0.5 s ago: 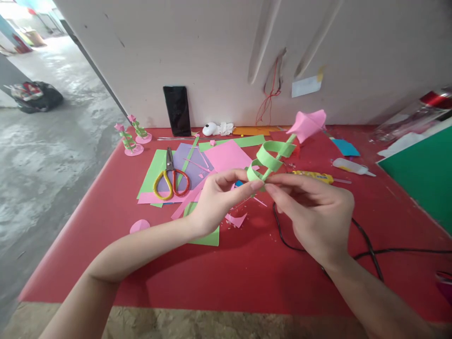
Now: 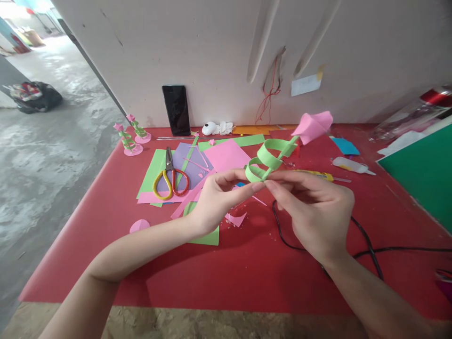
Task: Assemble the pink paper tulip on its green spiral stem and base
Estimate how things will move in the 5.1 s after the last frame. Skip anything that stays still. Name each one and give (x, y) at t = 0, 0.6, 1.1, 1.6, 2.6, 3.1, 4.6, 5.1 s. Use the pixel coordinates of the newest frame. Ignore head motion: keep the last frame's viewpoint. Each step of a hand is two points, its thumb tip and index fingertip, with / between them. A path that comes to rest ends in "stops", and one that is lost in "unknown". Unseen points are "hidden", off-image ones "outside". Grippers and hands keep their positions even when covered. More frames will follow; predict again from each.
pink paper tulip with green spiral stem: (281, 153) (280, 144) (277, 148) (279, 151) (284, 148) (299, 156) (298, 153) (297, 152)
left hand: (266, 183)/(262, 184) (262, 177)/(263, 178) (263, 178)/(255, 187) (266, 183)/(258, 188) (261, 180)/(253, 175) (266, 185)/(266, 180) (267, 183)/(263, 184) (265, 186)/(261, 187)
right hand: (264, 182)/(263, 180) (265, 182)/(265, 171) (263, 183)/(267, 173) (261, 181)/(263, 183) (253, 188)/(257, 192) (259, 185)/(262, 191) (272, 171)/(273, 174) (271, 170)/(274, 174)

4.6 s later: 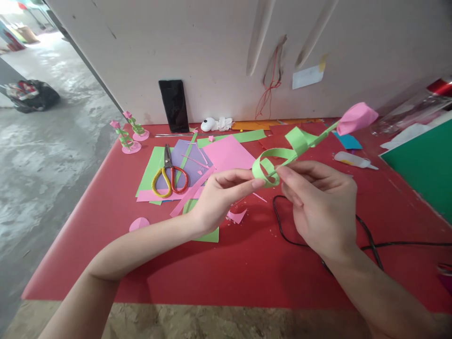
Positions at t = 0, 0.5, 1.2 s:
pink paper tulip with green spiral stem: (300, 147) (298, 146) (289, 137)

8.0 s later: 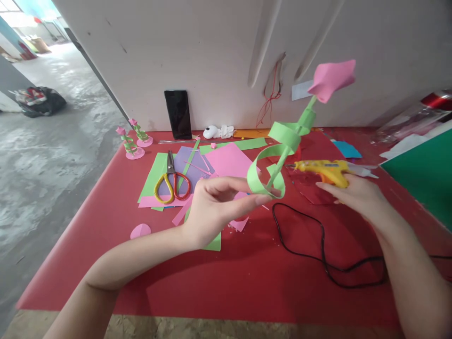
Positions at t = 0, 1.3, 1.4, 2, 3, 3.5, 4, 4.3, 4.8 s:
pink paper tulip with green spiral stem: (292, 137) (314, 147) (312, 148) (302, 149) (309, 155) (318, 162) (323, 166) stops
left hand: (271, 198)/(266, 197) (280, 213)/(283, 210) (276, 212)/(283, 208) (274, 205)/(277, 199) (260, 196)/(262, 195) (268, 200)/(260, 194) (272, 204)/(260, 195) (275, 200)/(257, 195) (276, 201)/(248, 194)
right hand: (319, 186)/(326, 185) (283, 208)/(290, 205) (283, 210)/(289, 211) (283, 201)/(284, 205) (277, 210)/(276, 216) (270, 213)/(272, 219) stops

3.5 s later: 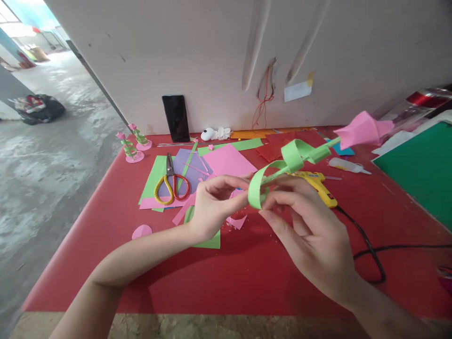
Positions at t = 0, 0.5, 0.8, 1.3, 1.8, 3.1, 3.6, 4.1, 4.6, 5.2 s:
pink paper tulip with green spiral stem: (302, 158) (306, 162) (306, 163) (305, 161) (304, 160) (312, 159) (311, 159) (311, 160) (316, 169) (316, 169)
left hand: (260, 195)/(253, 190) (264, 198)/(252, 190) (266, 194)/(250, 191) (267, 195)/(242, 190) (262, 191)/(259, 183) (264, 194)/(262, 187) (265, 194)/(263, 188) (267, 197)/(264, 191) (270, 201)/(267, 196) (273, 206)/(270, 202)
right hand: (262, 207)/(264, 212) (259, 208)/(263, 212) (260, 209)/(263, 214) (260, 209)/(262, 214) (264, 207)/(266, 208) (285, 185)/(283, 189) (281, 185)/(281, 187) (276, 190)/(278, 180) (272, 190)/(276, 184) (273, 191)/(271, 191)

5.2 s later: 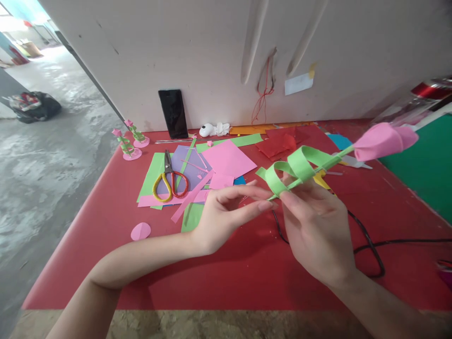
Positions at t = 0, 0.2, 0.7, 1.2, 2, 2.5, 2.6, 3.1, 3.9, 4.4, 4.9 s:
pink paper tulip with green spiral stem: (318, 164) (317, 164) (319, 163) (311, 150) (261, 125) (262, 129) (263, 129) (260, 128) (293, 112) (258, 147) (256, 144)
left hand: (273, 203)/(269, 198) (272, 204)/(269, 200) (270, 198)/(269, 195) (266, 189)/(261, 186) (249, 168)/(244, 170) (250, 171)/(247, 174) (251, 172)/(246, 176) (255, 171)/(249, 175) (245, 174)/(254, 150) (260, 185)/(256, 201) (258, 185)/(241, 182)
right hand: (272, 187)/(270, 187) (272, 186)/(269, 187) (270, 190)/(277, 182) (269, 190)/(280, 173) (243, 177)/(239, 168) (240, 180)/(236, 176) (244, 179)/(237, 177) (245, 179)/(244, 184) (282, 177)/(285, 198) (251, 198)/(253, 207) (240, 189)/(235, 199)

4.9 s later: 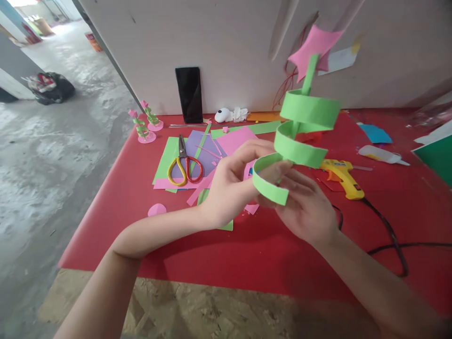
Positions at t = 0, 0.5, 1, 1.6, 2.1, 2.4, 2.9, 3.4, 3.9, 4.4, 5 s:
pink paper tulip with green spiral stem: (302, 122) (310, 130) (293, 126) (295, 136) (302, 136) (307, 137) (299, 138) (281, 137) (278, 144) (306, 124) (304, 123)
left hand: (298, 170)/(278, 166) (288, 169)/(283, 179) (306, 166)/(281, 180) (300, 171)/(291, 187) (286, 174)/(278, 186) (292, 172)/(283, 179) (283, 169)/(274, 179) (275, 158)/(274, 174) (281, 158)/(287, 167) (265, 151)/(281, 165) (277, 151)/(312, 164)
right hand: (275, 174)/(264, 185) (272, 179)/(266, 200) (276, 185)/(282, 198) (281, 187)/(282, 199) (284, 185)/(276, 205) (281, 184)/(282, 211) (271, 186)/(279, 215) (271, 182)/(274, 211) (269, 181)/(273, 208) (291, 169)/(281, 193) (296, 170)/(289, 198)

